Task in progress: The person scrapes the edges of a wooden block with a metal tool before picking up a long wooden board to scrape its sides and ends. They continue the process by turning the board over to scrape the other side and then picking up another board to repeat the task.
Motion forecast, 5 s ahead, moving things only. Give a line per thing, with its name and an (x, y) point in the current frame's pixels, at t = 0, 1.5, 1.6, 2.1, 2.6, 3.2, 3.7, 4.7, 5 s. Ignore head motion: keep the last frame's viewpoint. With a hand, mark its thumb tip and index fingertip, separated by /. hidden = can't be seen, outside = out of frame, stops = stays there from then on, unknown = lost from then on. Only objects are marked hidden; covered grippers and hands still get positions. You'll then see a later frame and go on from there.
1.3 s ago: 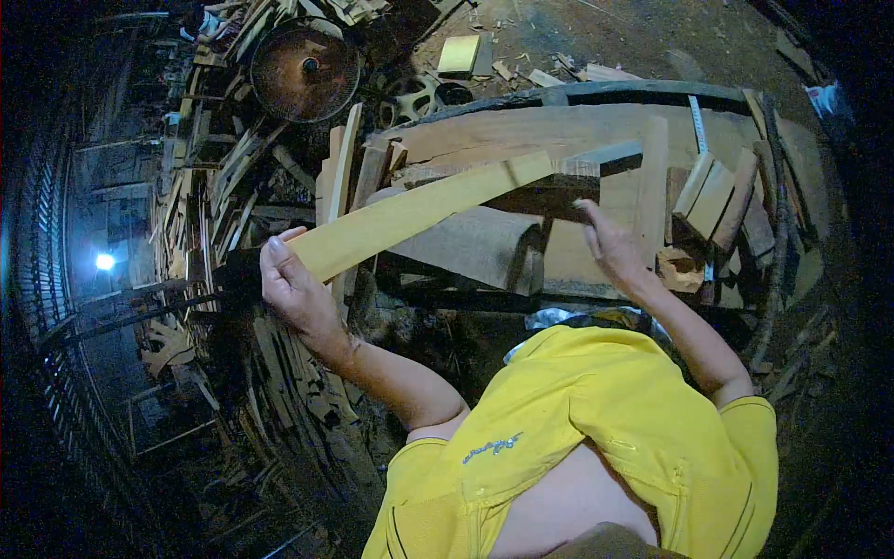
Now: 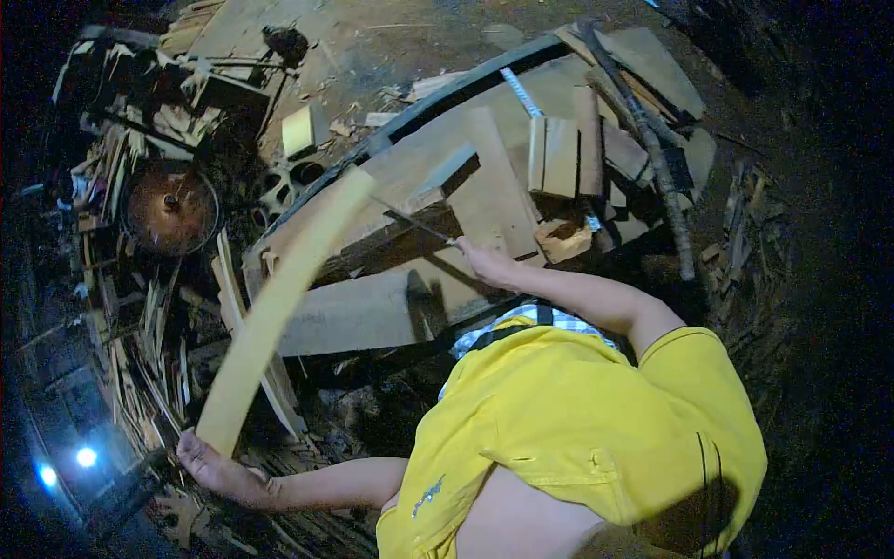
long flat metal scraper blade: (419, 225) (422, 233) (421, 231) (426, 227) (412, 219) (384, 248) (313, 293) (384, 238) (296, 316)
long pale yellow board: (277, 300) (560, 136) stops
thick tan wooden board: hidden (269, 352) (269, 352) (269, 352) (204, 334) (295, 244) (296, 260) (287, 262) (293, 274)
left hand: (190, 429)/(191, 421) (313, 390)/(322, 382) (297, 403)/(314, 392) (276, 403)/(281, 391) (191, 429)/(194, 411) (249, 289)/(230, 277) (256, 309)/(239, 297) (247, 309)/(222, 297) (263, 332)/(237, 314)
right hand: (466, 254)/(459, 243) (460, 266)/(454, 250) (458, 266)/(456, 252) (454, 272)/(458, 257) (456, 266)/(453, 247) (436, 290)/(427, 267) (380, 331)/(371, 307) (428, 271)/(425, 255) (389, 336)/(374, 315)

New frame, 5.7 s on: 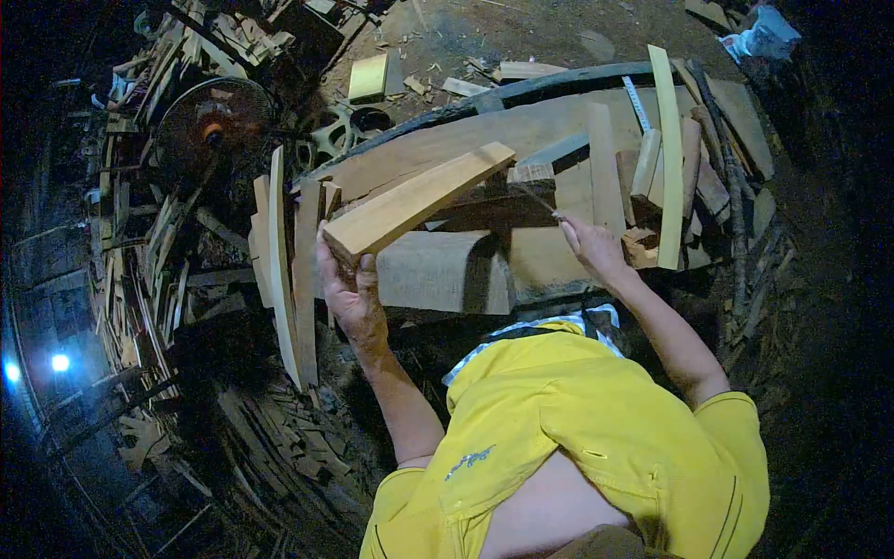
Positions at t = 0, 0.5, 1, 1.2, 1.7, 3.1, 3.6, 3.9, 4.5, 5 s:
long flat metal scraper blade: (535, 197) (540, 205) (492, 255) (488, 262) (542, 210) (528, 214) (491, 237) (522, 224) (513, 192) (522, 199)
thick tan wooden board: (416, 200) (384, 220) (394, 252) (395, 254) (393, 248) (381, 260) (384, 276) (397, 264) (667, 167) (707, 168)
left hand: (370, 261)/(327, 227) (306, 287)/(280, 270) (330, 329)/(289, 285) (335, 326)/(290, 290) (317, 329)/(276, 282) (324, 318)/(269, 295) (357, 335)/(293, 310) (357, 330)/(293, 292) (731, 301)/(778, 271) (698, 288)/(714, 303)
right hand: (569, 225)/(566, 218) (574, 240)/(570, 234) (555, 286)/(542, 260) (548, 295)/(534, 271) (576, 251)/(576, 246) (558, 248)/(556, 238) (530, 275)/(522, 257) (549, 252)/(544, 242) (566, 248)/(564, 235) (584, 280)/(581, 269)

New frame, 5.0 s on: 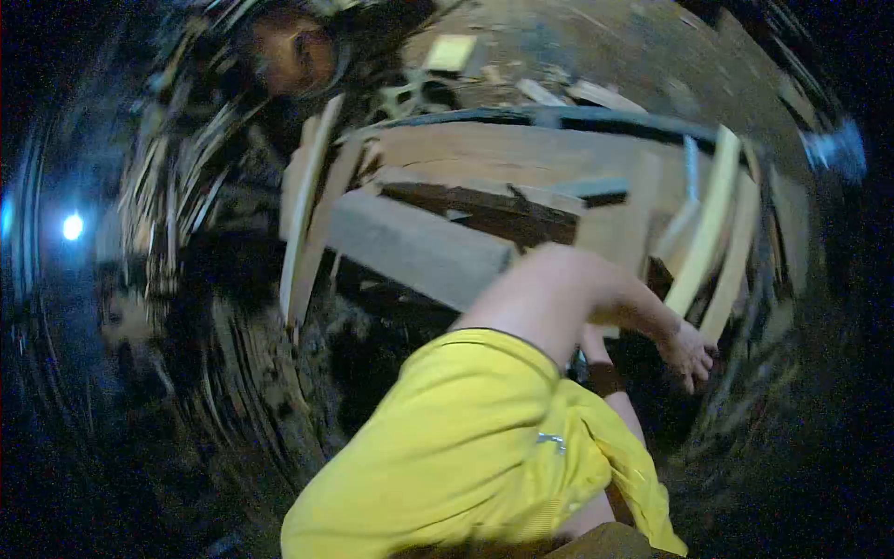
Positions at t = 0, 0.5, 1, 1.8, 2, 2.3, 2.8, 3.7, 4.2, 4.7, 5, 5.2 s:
long flat metal scraper blade: (542, 221) (549, 229) (536, 216) (562, 192) (516, 201) (385, 170) (311, 192) (501, 207) (360, 214) (352, 251) (526, 200) (505, 192)
thick tan wooden board: (735, 259) (715, 253) stops
wide grey-brown wooden board: (320, 231) (320, 231) (320, 231) (261, 181) (319, 142) (339, 167) (313, 166) (311, 194) (317, 203) (319, 214) (340, 204) (343, 200)
left hand: (679, 372)/(689, 393) (497, 203)/(493, 196) (295, 293)/(302, 285) (182, 241)/(191, 224) (228, 174)/(238, 175) (233, 176)/(238, 145) (185, 229)/(197, 184) (190, 250)/(194, 208) (179, 260)/(203, 214) (182, 270)/(209, 230) (195, 261)/(219, 238) (190, 255)/(219, 232)
right hand: (572, 320)/(575, 308) (568, 278)/(573, 272) (558, 273)/(565, 268) (567, 268)/(572, 259) (527, 260)/(536, 241) (436, 265)/(445, 231) (407, 296)/(403, 260) (510, 252)/(512, 245) (446, 294)/(444, 264) (462, 308)/(458, 276) (544, 252)/(547, 241) (537, 261)/(543, 249)

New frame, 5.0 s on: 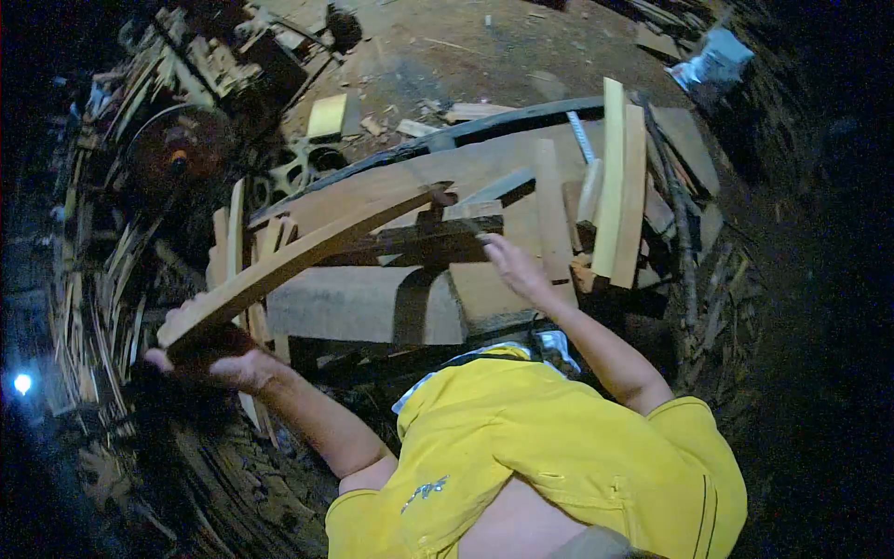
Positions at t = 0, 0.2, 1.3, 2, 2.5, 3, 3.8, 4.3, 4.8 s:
long flat metal scraper blade: (455, 214) (435, 212) (472, 213) (324, 267) (383, 226) (405, 208) (317, 295) (500, 207) (512, 215)
wide grey-brown wooden board: (300, 254) (305, 247) (310, 251) (282, 264) (308, 257) (307, 262) (325, 271) (324, 261) (320, 284)
left hand: (159, 363)/(178, 330) (153, 354)/(179, 321) (144, 371)/(150, 306) (155, 347)/(137, 279) (162, 354)/(144, 292) (165, 366)/(172, 295) (182, 382)/(199, 313) (172, 367)/(187, 307) (169, 378)/(188, 338)
right hand: (489, 251)/(486, 243) (486, 261)/(486, 250) (501, 253)/(502, 249) (425, 328)/(411, 297) (465, 268)/(459, 258) (460, 260)/(453, 240) (466, 339)/(451, 303) (527, 249)/(524, 239) (542, 245)/(544, 234)

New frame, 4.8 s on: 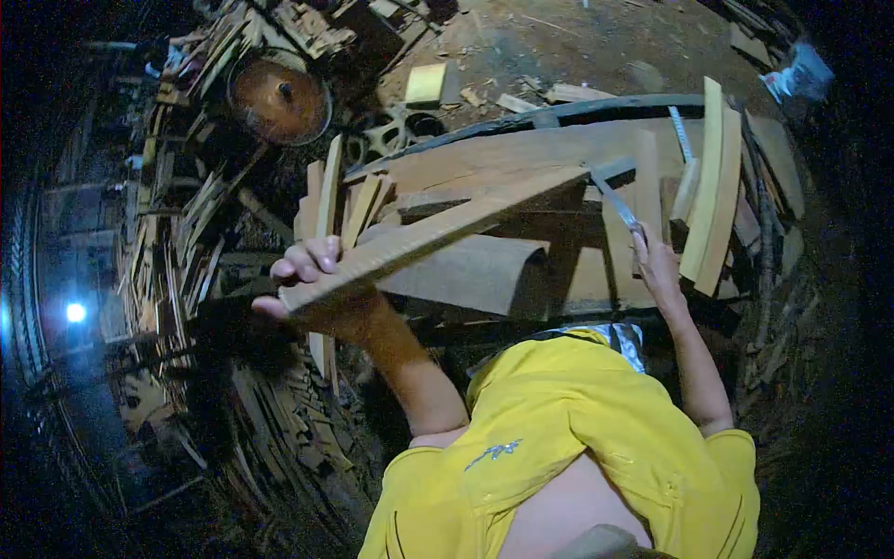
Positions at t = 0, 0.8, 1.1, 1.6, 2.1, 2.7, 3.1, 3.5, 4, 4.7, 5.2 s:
long flat metal scraper blade: (613, 200) (390, 295) (440, 265) (579, 196) (539, 195) (598, 187) (627, 223) (652, 179) (599, 203) (534, 234) (447, 258)
wide grey-brown wooden board: (433, 235) (414, 245) (419, 251) (422, 232) (422, 234) (477, 192) (669, 58) (763, 190) (757, 198) (743, 209) (743, 209)
left hand: (256, 309)/(287, 271) (263, 306)/(256, 259) (269, 316)/(248, 263) (253, 335)/(258, 257) (263, 336)/(238, 267) (313, 336)/(268, 190) (737, 135)/(725, 74) (756, 277)/(775, 288) (745, 283)/(760, 282) (373, 315)/(374, 312) (342, 275)/(332, 271)
right hand: (639, 234)/(641, 224) (548, 350)/(524, 320) (566, 335)/(542, 306) (613, 242)/(610, 225) (579, 254)/(573, 232) (627, 258)/(627, 239) (648, 287)/(646, 268) (683, 294)/(681, 271) (680, 295)/(677, 294) (572, 277)/(569, 259) (497, 306)/(499, 285)

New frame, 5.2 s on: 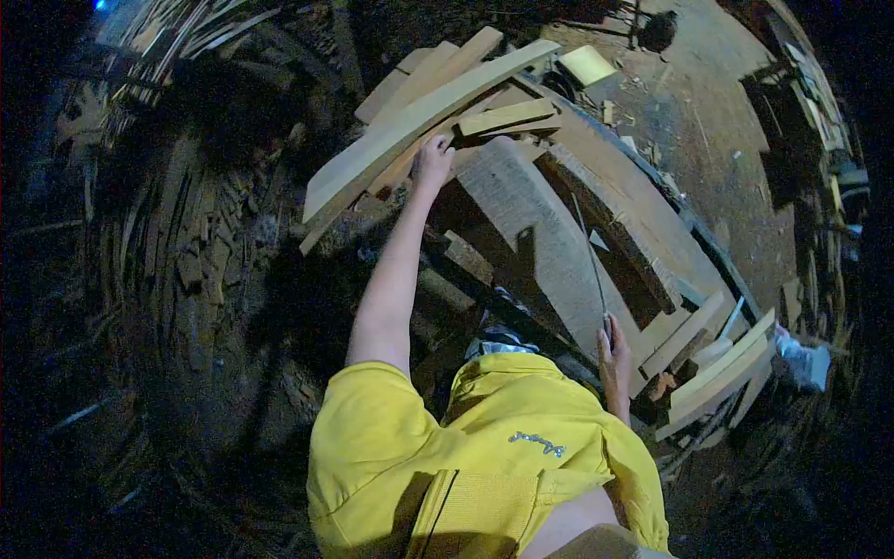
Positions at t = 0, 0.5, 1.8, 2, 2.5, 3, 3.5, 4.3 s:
long flat metal scraper blade: (591, 254) (616, 276) (691, 292) (680, 286) (666, 285) (664, 283) (661, 284) (667, 279)
short yellow wooden slat: (506, 116) (513, 115) (661, 264) (658, 263) (653, 260) (643, 256) (648, 263) (656, 262)
left hand: (447, 151)/(439, 137) (474, 138)/(472, 116) (657, 273)/(656, 265) (650, 270)/(651, 261) (646, 265)/(650, 256) (645, 251)/(636, 234) (649, 265)/(640, 244) (661, 258)/(640, 251)
right hand: (603, 332)/(611, 315) (610, 351)/(623, 336) (679, 370)/(685, 347) (673, 361)/(676, 340) (664, 332)/(663, 315) (662, 332)/(659, 317) (660, 341)/(661, 322) (662, 345)/(666, 325)

